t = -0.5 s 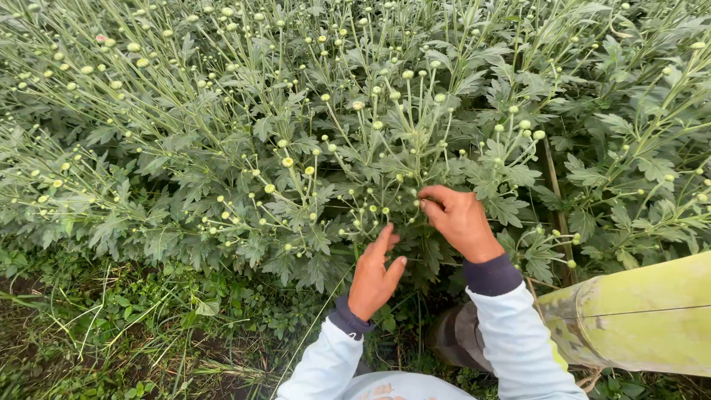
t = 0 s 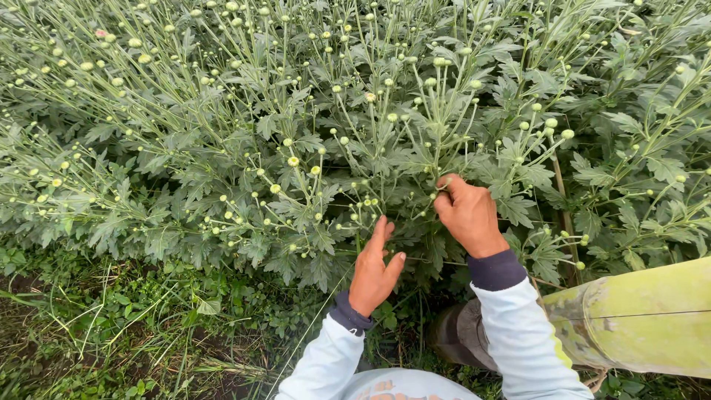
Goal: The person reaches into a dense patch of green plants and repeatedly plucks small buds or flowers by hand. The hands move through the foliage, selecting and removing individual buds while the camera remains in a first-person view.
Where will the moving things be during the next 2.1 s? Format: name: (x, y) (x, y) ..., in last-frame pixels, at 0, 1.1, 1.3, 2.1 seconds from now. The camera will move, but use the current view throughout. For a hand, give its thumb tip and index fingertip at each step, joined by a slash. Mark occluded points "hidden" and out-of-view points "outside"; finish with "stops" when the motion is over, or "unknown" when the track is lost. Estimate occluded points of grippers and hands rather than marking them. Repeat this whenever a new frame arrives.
leafy chrysanthemum stem with buds: (440, 133) (512, 142) (548, 154) (511, 167)
left hand: (401, 255)/(381, 218) (390, 243)/(373, 215) (399, 254)/(395, 228) (400, 259)/(397, 236)
right hand: (445, 196)/(439, 190) (453, 225)/(460, 216) (474, 223)/(478, 219) (413, 228)/(421, 209)

